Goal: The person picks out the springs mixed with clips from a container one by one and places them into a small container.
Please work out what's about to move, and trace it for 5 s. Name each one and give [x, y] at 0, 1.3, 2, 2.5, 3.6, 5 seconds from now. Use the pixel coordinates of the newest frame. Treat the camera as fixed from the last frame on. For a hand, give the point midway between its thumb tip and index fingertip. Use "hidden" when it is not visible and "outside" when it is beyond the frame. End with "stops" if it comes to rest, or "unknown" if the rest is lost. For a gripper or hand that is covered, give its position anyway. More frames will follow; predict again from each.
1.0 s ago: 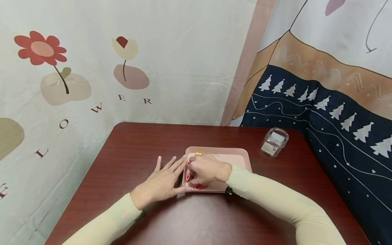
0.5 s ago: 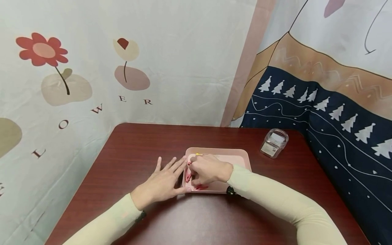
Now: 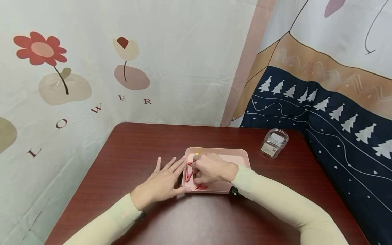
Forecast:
short brown spring: hidden [210, 161] [225, 148] [236, 140] [270, 132] hidden
right hand: [191, 179] [206, 164] [220, 152] [232, 143] [267, 134] [272, 133]

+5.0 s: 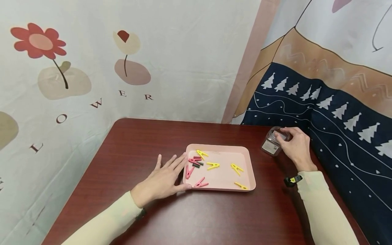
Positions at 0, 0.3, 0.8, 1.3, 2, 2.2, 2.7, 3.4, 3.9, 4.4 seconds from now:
right hand: [274, 132] [274, 131] [274, 131] [272, 132] [265, 132] [260, 133] [245, 139] [223, 151] [210, 157] [199, 164]

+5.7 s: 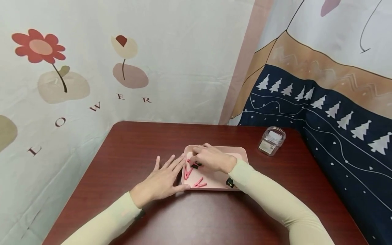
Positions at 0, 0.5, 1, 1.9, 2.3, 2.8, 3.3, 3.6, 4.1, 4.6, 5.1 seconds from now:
short dark green spring: [195, 166] [196, 166] [198, 162] [208, 156] [214, 155] [227, 148] [242, 142] [251, 138] [268, 130] [272, 130] hidden
right hand: [189, 168] [191, 167] [194, 164] [204, 159] [209, 157] [223, 151] [239, 144] [247, 139] [264, 131] [269, 131] [269, 131]

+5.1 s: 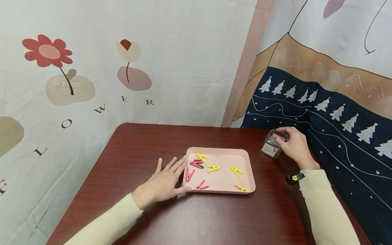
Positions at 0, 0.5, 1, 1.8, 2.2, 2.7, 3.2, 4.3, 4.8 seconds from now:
right hand: [272, 133] [271, 134] [270, 134] [238, 140] [218, 150] [200, 160] [195, 168] [196, 170] [197, 170]

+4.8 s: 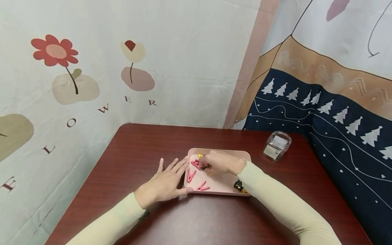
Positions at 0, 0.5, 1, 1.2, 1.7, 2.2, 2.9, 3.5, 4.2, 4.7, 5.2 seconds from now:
short dark green spring: [204, 167] [205, 164] [206, 162] [210, 162] [214, 159] [221, 156] [230, 152] [239, 148] [252, 143] [261, 138] [273, 133]
right hand: [198, 171] [198, 169] [199, 166] [202, 165] [207, 162] [215, 159] [224, 156] [234, 151] [245, 145] [255, 140] [267, 135]

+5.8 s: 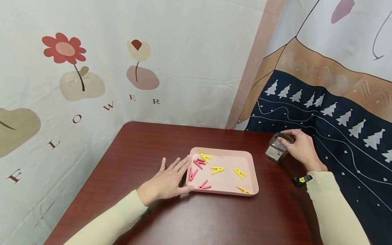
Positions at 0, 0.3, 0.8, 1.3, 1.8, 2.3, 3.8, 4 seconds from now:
right hand: [276, 136] [276, 136] [276, 135] [276, 135] [275, 135] [276, 135] [240, 141] [233, 144]

